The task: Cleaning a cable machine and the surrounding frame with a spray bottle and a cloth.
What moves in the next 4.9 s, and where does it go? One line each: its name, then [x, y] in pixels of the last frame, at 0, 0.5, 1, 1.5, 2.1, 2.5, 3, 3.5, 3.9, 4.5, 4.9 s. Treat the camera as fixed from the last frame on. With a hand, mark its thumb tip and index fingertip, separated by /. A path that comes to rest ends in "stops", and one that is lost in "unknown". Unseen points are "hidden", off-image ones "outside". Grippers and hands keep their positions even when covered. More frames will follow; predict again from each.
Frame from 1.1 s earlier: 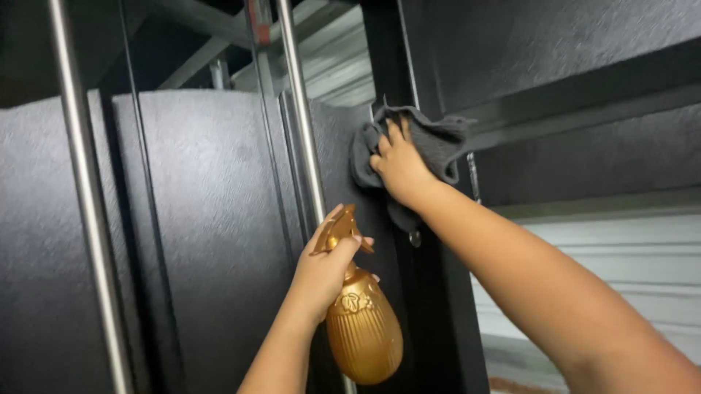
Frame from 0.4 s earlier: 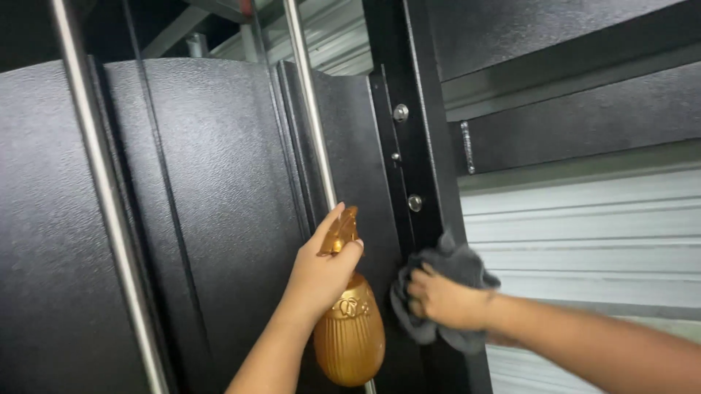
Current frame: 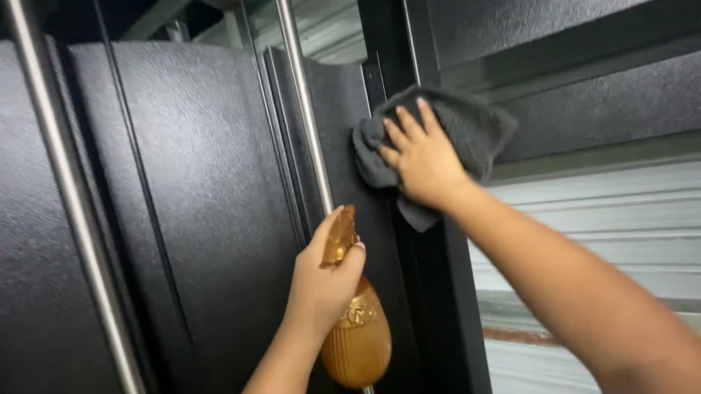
gold spray bottle: [354, 311] [366, 327] [366, 344] [377, 338] [381, 344] [397, 368] outside outside outside outside outside
dark gray cloth: [436, 144] [427, 250] [429, 327] [386, 111] [394, 144] [406, 235] [435, 320] [419, 300] outside outside outside
left hand: [358, 247]/[346, 211] [371, 264]/[358, 230] [375, 280]/[362, 245] [374, 278]/[355, 237] [381, 283]/[361, 239] [391, 303]/[362, 262] [399, 339]/[369, 291] [404, 392]/[368, 335] outside/[380, 364] outside outside
right hand: [399, 174]/[383, 147] [395, 265]/[391, 243] [403, 352]/[397, 340] [364, 105]/[388, 57] [383, 170]/[393, 120] [390, 271]/[409, 228] [429, 342]/[420, 307] [405, 305]/[395, 272] outside/[394, 392] outside outside

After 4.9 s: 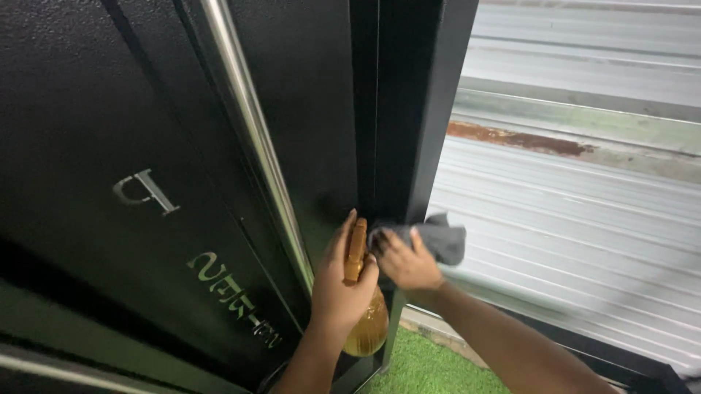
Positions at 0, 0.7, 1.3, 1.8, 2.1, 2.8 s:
gold spray bottle: [364, 303] [371, 313] [359, 335] [355, 348] [359, 359] [360, 380]
dark gray cloth: [425, 241] [426, 113] [389, 279] [410, 174] [395, 213] [396, 313]
left hand: [371, 254]/[349, 205] [368, 274]/[346, 233] [361, 293]/[337, 256] [354, 306]/[327, 274] [353, 317]/[324, 284] [355, 342]/[338, 325]
right hand: [386, 267]/[376, 251] [410, 119]/[415, 101] [380, 292]/[379, 274] [404, 193]/[417, 150] [383, 220]/[389, 192] [407, 314]/[409, 302]

